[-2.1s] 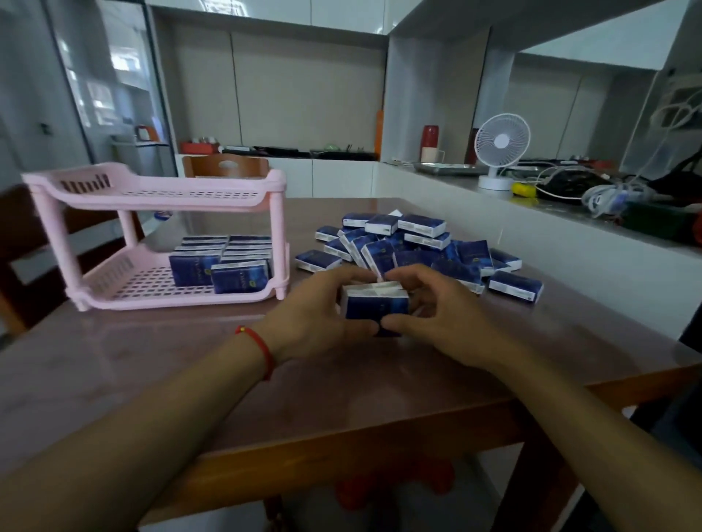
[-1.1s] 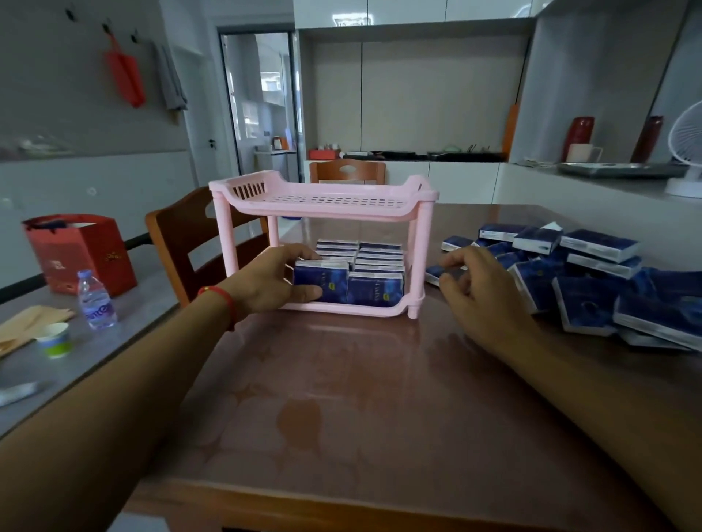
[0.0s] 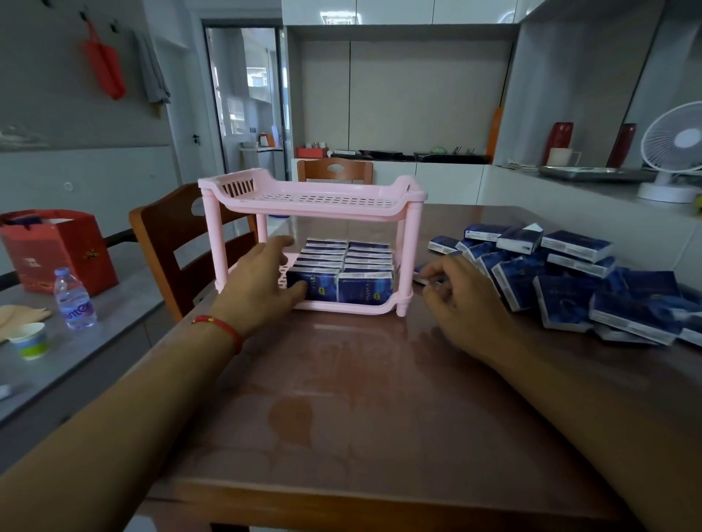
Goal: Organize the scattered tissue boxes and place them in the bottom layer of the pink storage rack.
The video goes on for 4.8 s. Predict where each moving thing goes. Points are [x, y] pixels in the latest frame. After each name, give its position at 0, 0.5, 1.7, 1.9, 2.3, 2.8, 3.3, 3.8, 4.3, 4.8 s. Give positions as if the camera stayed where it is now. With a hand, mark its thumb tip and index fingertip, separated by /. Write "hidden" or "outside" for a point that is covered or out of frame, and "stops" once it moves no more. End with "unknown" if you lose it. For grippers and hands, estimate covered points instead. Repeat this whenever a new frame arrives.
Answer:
blue tissue pack: [634, 317] [634, 317] [628, 313] [637, 305] [537, 327] [465, 315] [453, 305] [455, 294] [467, 309] [388, 305]
blue tissue pack: [623, 333] [623, 333] [623, 333] [623, 333] [623, 333] [573, 287] [503, 324] [491, 316] [472, 336] [384, 336]
left hand: [304, 285]/[294, 243] [332, 292]/[337, 267] [546, 334]/[565, 309] [571, 330]/[568, 280] [555, 330]/[538, 310] [472, 314]/[459, 298] [453, 306]/[458, 293] [450, 312]/[457, 286] [464, 351]/[467, 299] [375, 349]/[387, 289]
right hand: [428, 286]/[424, 277] [477, 303]/[471, 298] [626, 330]/[633, 298] [649, 299]/[648, 322] [620, 282]/[601, 300] [557, 295]/[567, 272] [516, 326]/[517, 300] [484, 321]/[488, 299] [481, 340]/[476, 296] [399, 345]/[404, 295]

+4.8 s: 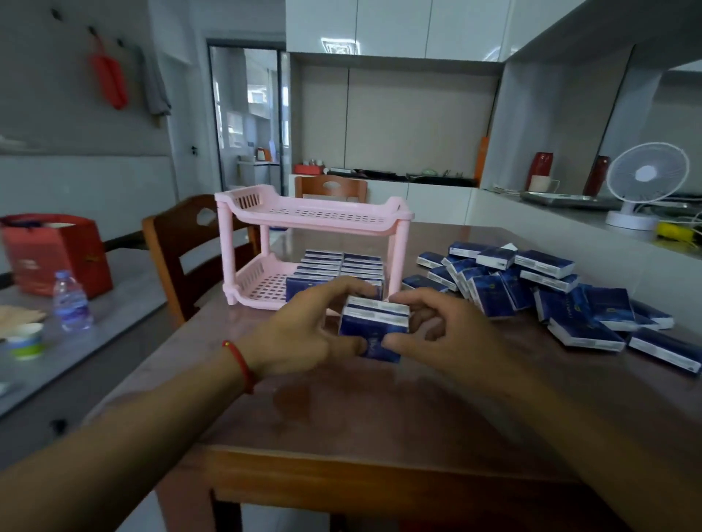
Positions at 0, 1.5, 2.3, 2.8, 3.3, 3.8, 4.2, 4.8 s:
blue tissue pack: [377, 306] [269, 244] [275, 242] [281, 254] stops
blue tissue pack: [373, 332] [261, 264] [272, 259] [278, 269] stops
left hand: [365, 344]/[377, 293] [253, 280]/[230, 233] [256, 285]/[232, 238] [256, 288]/[232, 240] [258, 289]/[230, 240] [256, 288]/[229, 239] [253, 286]/[221, 236] [354, 345]/[383, 317]
right hand: [386, 340]/[391, 298] [262, 262]/[291, 243] [272, 255]/[290, 242] [274, 273]/[290, 249] [274, 272]/[293, 257] [275, 268]/[297, 250] [270, 272]/[276, 244] [476, 295]/[508, 269]

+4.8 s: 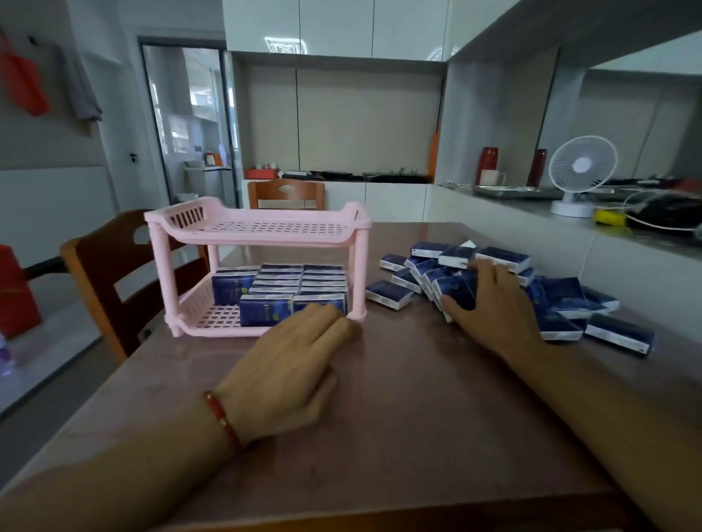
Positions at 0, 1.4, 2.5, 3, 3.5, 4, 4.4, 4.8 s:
blue tissue pack: [453, 293] [358, 332] [327, 329] [209, 316] [206, 271] [212, 270] [224, 283] [222, 282]
blue tissue pack: [389, 294] [422, 311] [334, 358] [213, 348] [207, 296] [214, 291] [224, 305] [224, 302]
left hand: [322, 373]/[352, 338] [354, 340]/[358, 307] [317, 367]/[320, 312] [200, 359]/[202, 305] [183, 330]/[153, 297] [184, 330]/[155, 303] stops
right hand: [444, 299]/[472, 269] [409, 303]/[398, 285] [346, 360]/[345, 325] [227, 357]/[239, 319] [212, 302]/[233, 275] [220, 294]/[237, 277] [219, 306]/[241, 268] [230, 308]/[238, 267]

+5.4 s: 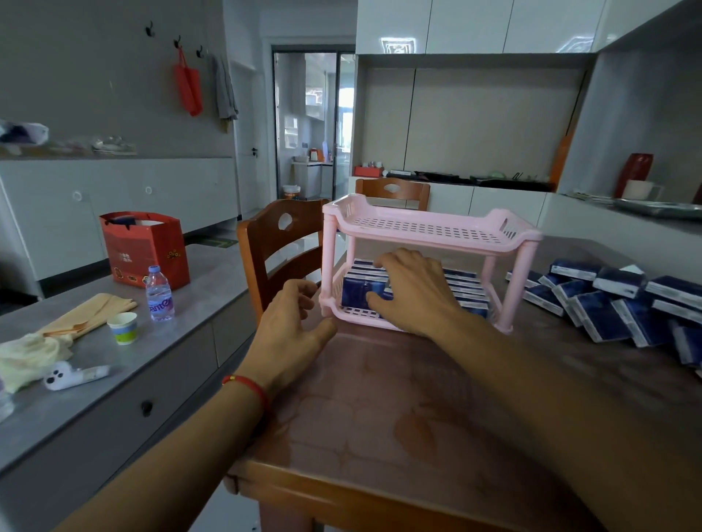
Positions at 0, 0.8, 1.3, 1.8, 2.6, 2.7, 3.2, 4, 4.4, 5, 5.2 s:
blue tissue pack: hidden hidden [694, 357] [670, 357] [654, 347] [640, 352] [661, 379] [484, 384] [381, 298] [357, 290] [362, 292]
blue tissue pack: outside outside outside outside outside outside [620, 355] [485, 352] [389, 272] [364, 269] [368, 271]
left hand: [336, 317]/[319, 286] [627, 384]/[641, 362] [662, 356]/[647, 340] [655, 364]/[667, 328] [632, 339]/[627, 335] [617, 353]/[623, 338] [633, 375]/[620, 328] [464, 388]/[472, 329] [325, 309]/[302, 280] [334, 304]/[313, 276] [335, 305]/[314, 278]
right hand: [368, 293]/[377, 264] outside [649, 395]/[686, 333] outside outside outside [631, 409]/[627, 335] [488, 382]/[488, 349] [389, 299]/[401, 272] [368, 287]/[380, 265] [375, 288]/[383, 264]

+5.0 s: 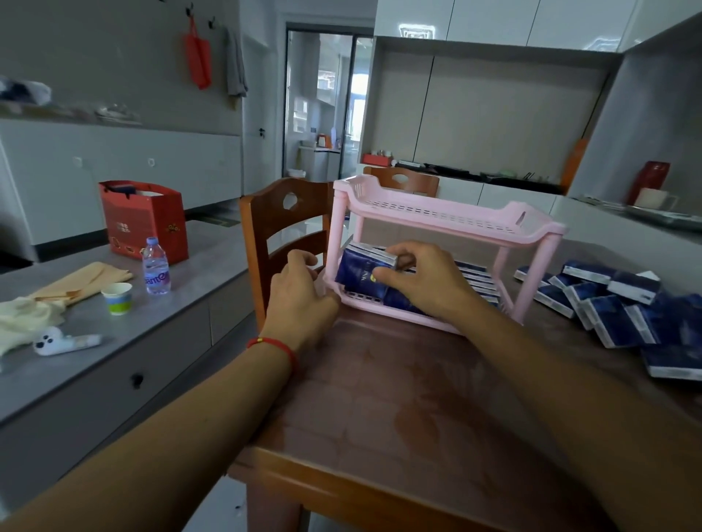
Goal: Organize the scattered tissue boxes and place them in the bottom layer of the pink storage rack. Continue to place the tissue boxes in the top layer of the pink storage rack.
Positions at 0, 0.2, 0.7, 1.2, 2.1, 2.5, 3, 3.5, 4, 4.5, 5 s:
blue tissue pack: [372, 252] [376, 255] [369, 268] stops
blue tissue pack: [673, 362] [673, 362] [673, 362] [673, 362] [673, 362] [673, 362] [673, 362] [673, 362] [673, 362] [666, 361] [597, 356]
left hand: [338, 287]/[317, 256] [338, 288]/[318, 258] [344, 292]/[338, 261] [385, 288]/[389, 269] [417, 270]/[409, 262] [414, 266]/[413, 255] [409, 259]/[398, 277] [406, 257]/[398, 270] [472, 323]/[474, 320] [621, 368]/[632, 354] [612, 373]/[601, 345]
right hand: [374, 272]/[388, 250] [382, 273]/[391, 250] [389, 295]/[398, 263] [408, 300]/[405, 271] [430, 277]/[442, 276] [434, 260]/[444, 268] [434, 254]/[441, 270] [421, 253]/[421, 272] [563, 365]/[551, 356] [691, 379]/[684, 346] outside/[679, 330]

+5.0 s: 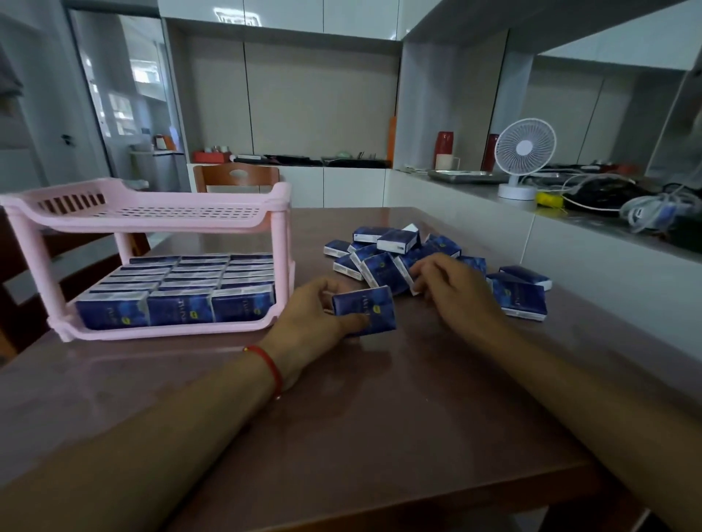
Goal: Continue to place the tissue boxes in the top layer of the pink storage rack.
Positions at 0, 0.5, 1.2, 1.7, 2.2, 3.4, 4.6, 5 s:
blue tissue pack: [365, 310] [344, 298] [332, 293] [361, 322] [208, 162] [251, 185] stops
blue tissue pack: [411, 268] [377, 271] [352, 307] [349, 297] [208, 117] [250, 159] stops
blue tissue pack: [472, 267] [472, 267] [472, 267] [472, 267] [472, 267] [472, 267] [390, 248] [343, 278]
left hand: [364, 324]/[349, 303] [355, 308]/[344, 292] [360, 323]/[341, 276] [364, 335]/[369, 292] [216, 173]/[202, 137] [254, 201]/[266, 158] [356, 315]/[366, 292] [335, 275]/[356, 283]
right hand: [426, 266]/[412, 270] [381, 278]/[388, 273] [367, 293]/[355, 281] [365, 318]/[356, 280] [348, 271]/[325, 289] [342, 276]/[320, 292] [398, 255]/[398, 236] [356, 296]/[341, 271]

